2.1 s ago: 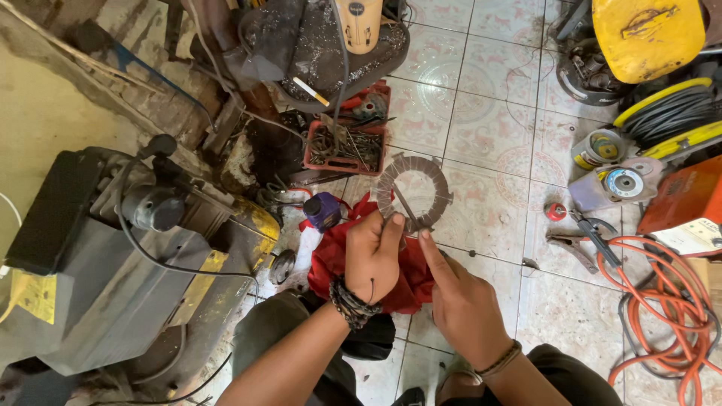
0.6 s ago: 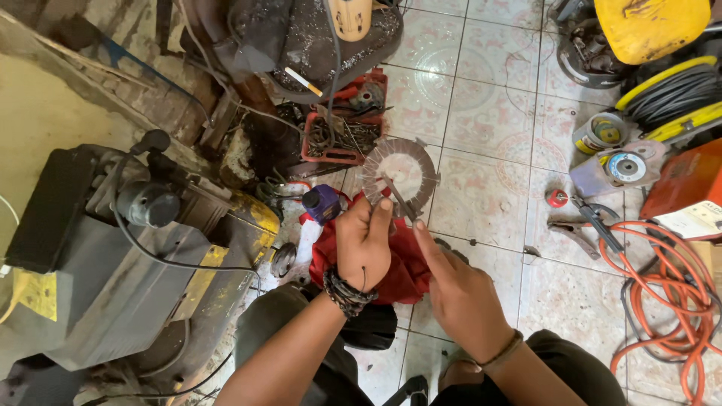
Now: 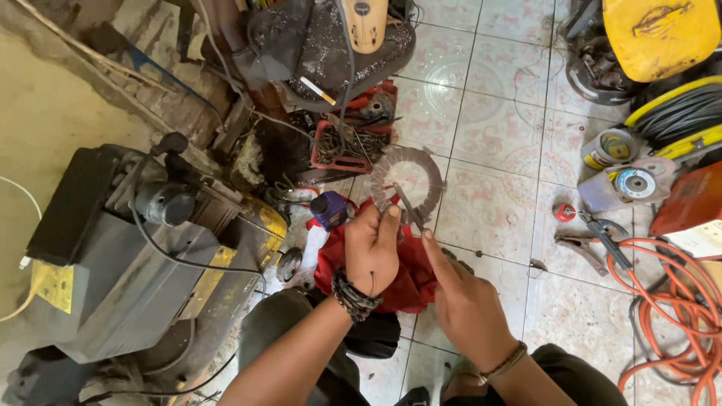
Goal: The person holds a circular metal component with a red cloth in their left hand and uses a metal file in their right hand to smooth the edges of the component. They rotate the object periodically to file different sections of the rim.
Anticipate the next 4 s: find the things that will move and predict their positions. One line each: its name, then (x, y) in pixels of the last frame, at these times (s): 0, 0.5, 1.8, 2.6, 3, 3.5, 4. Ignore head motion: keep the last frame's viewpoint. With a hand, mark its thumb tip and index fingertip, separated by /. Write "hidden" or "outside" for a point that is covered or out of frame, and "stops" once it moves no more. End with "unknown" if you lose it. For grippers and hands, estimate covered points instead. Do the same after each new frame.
brown ring-shaped clutch plate: (407, 185) (406, 181) (403, 169) (397, 171) (416, 184) (403, 177) (405, 182)
thin metal file / hacksaw blade: (412, 211) (413, 213) (458, 222) (418, 208) (416, 203) (413, 209) (411, 207)
left hand: (393, 207)/(378, 241) (392, 205)/(376, 238) (389, 197)/(369, 224) (386, 195)/(389, 228) (401, 207)/(381, 235) (389, 202)/(398, 230) (391, 205)/(398, 233)
right hand: (443, 283)/(429, 238) (443, 281)/(431, 237) (474, 262)/(484, 238) (455, 272)/(438, 234) (449, 267)/(433, 230) (451, 273)/(428, 234) (450, 273)/(426, 231)

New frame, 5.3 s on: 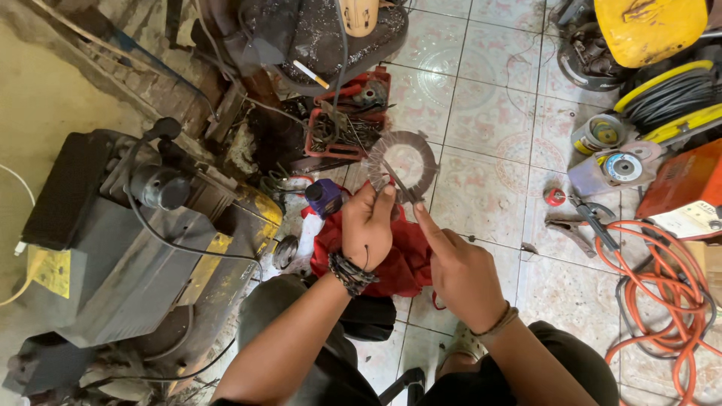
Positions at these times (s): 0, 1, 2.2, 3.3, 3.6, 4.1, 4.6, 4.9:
brown ring-shaped clutch plate: (402, 167) (366, 138) (375, 148) (393, 160) (406, 169) (397, 164) (408, 169) (367, 142)
thin metal file / hacksaw blade: (403, 186) (419, 195) (404, 200) (406, 192) (404, 186) (404, 191) (407, 188) (414, 200)
left hand: (381, 189)/(390, 213) (358, 166)/(368, 185) (364, 172)/(368, 207) (383, 184)/(366, 217) (393, 191)/(376, 222) (385, 187)/(379, 219) (394, 189)/(382, 220) (356, 168)/(363, 193)
right hand: (443, 249)/(417, 208) (455, 257)/(442, 221) (440, 256)/(420, 219) (442, 257)/(424, 218) (440, 249)/(420, 211) (438, 253)/(420, 213) (440, 249)/(422, 210) (452, 266)/(438, 226)

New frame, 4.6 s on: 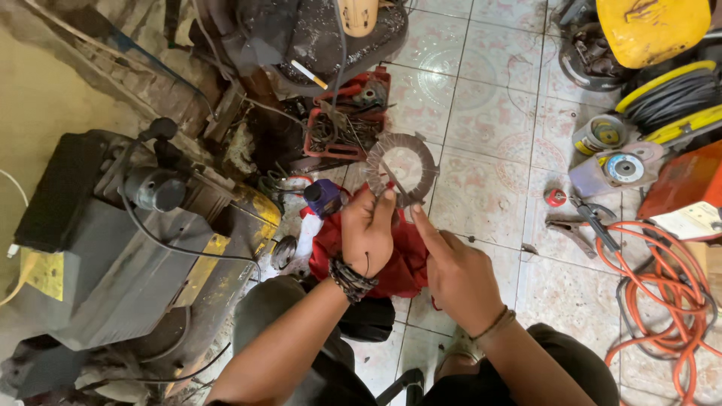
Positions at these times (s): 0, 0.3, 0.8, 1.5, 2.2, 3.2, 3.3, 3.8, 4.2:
brown ring-shaped clutch plate: (402, 169) (360, 142) (373, 148) (379, 157) (382, 157) (342, 135) (339, 134) (373, 148) (373, 151)
thin metal file / hacksaw blade: (402, 188) (409, 201) (404, 200) (403, 202) (400, 197) (407, 203) (413, 199) (402, 199) (399, 199)
left hand: (388, 190)/(376, 222) (348, 169)/(357, 195) (361, 173)/(366, 201) (368, 181)/(369, 213) (369, 180)/(370, 213) (332, 161)/(332, 191) (331, 162)/(342, 189) (359, 175)/(368, 202) (361, 177)/(368, 205)
right hand: (436, 250)/(417, 211) (449, 267)/(433, 227) (445, 263)/(424, 224) (442, 266)/(422, 227) (441, 260)/(419, 222) (455, 266)/(429, 226) (457, 260)/(435, 223) (441, 255)/(424, 222) (437, 256)/(418, 224)

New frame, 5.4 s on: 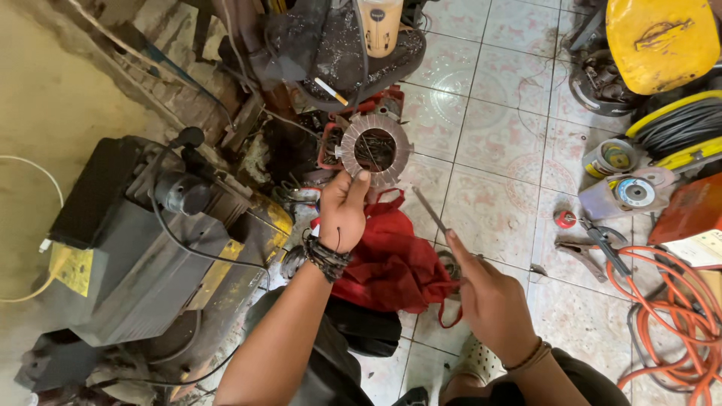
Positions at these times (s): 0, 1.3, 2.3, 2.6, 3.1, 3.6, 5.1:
brown ring-shaped clutch plate: (375, 150) (415, 188) (458, 228) (451, 233) (415, 214) (395, 215) (389, 211)
thin metal file / hacksaw blade: (432, 213) hidden (510, 226) (502, 241) (465, 208) (446, 224) (419, 225)
left hand: (363, 172)/(370, 197) (399, 206)/(394, 207) (447, 245)/(435, 250) (429, 252)/(417, 260) (417, 246)/(420, 247) (395, 244)/(404, 248) (404, 236)/(409, 239)
right hand: (473, 278)/(451, 235) (468, 259)/(461, 242) (499, 249)/(480, 254) (495, 250)/(478, 263) (458, 221)/(449, 239) (454, 236)/(433, 257) (441, 298)/(433, 256)

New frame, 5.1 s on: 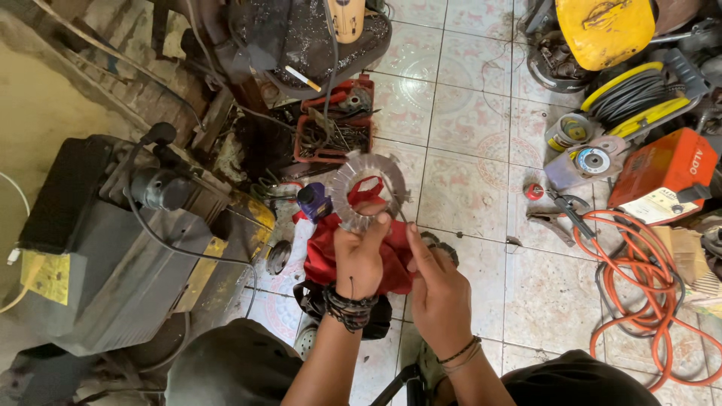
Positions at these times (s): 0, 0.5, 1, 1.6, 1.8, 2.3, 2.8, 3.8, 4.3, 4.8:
brown ring-shaped clutch plate: (368, 193) (366, 193) (343, 183) (423, 217) (440, 210) (418, 198) (411, 189) (397, 183) (415, 192) (412, 192)
thin metal file / hacksaw blade: (397, 203) (398, 210) (425, 206) (474, 224) (487, 226) (457, 215) (417, 217) (408, 222) (413, 217) (412, 218)
left hand: (384, 215)/(389, 218) (380, 213)/(388, 223) (359, 203)/(344, 242) (419, 238)/(398, 261) (435, 246)/(439, 249) (413, 230)/(417, 230) (406, 223)/(385, 242) (389, 218)/(395, 228) (405, 222)/(383, 244) (404, 220)/(395, 242)
right hand: (425, 270)/(414, 230) (432, 271)/(416, 231) (442, 259)/(440, 222) (446, 245)/(442, 250) (457, 241)/(452, 255) (472, 244)/(430, 243) (440, 247)/(423, 279) (436, 246)/(418, 280) (433, 250)/(429, 281) (427, 252)/(424, 281)

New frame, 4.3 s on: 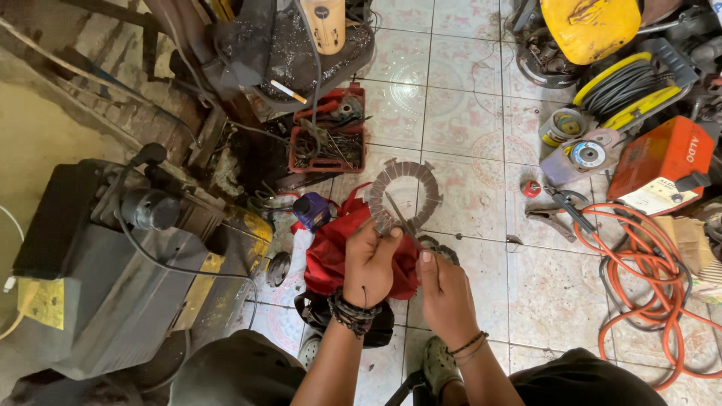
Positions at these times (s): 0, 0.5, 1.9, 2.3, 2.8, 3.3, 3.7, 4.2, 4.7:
brown ring-shaped clutch plate: (404, 197) (401, 197) (385, 194) (401, 199) (369, 190) (420, 207) (420, 212) (375, 195) (374, 192)
thin metal file / hacksaw blade: (405, 222) (404, 224) (399, 234) (401, 223) (398, 242) (464, 221) (466, 219) (395, 219) (391, 226)
left hand: (396, 228)/(375, 251) (394, 226)/(386, 248) (379, 223)/(379, 246) (395, 228)/(387, 252) (366, 220)/(367, 237) (413, 240)/(412, 247) (394, 225)/(402, 247) (350, 209)/(356, 237) (348, 207)/(356, 235)
right hand: (426, 254)/(424, 285) (420, 257)/(419, 286) (416, 259)/(419, 290) (419, 256)/(417, 283) (414, 260)/(419, 290) (439, 238)/(425, 239) (446, 238)/(438, 259) (428, 273)/(415, 240) (425, 282)/(405, 246)

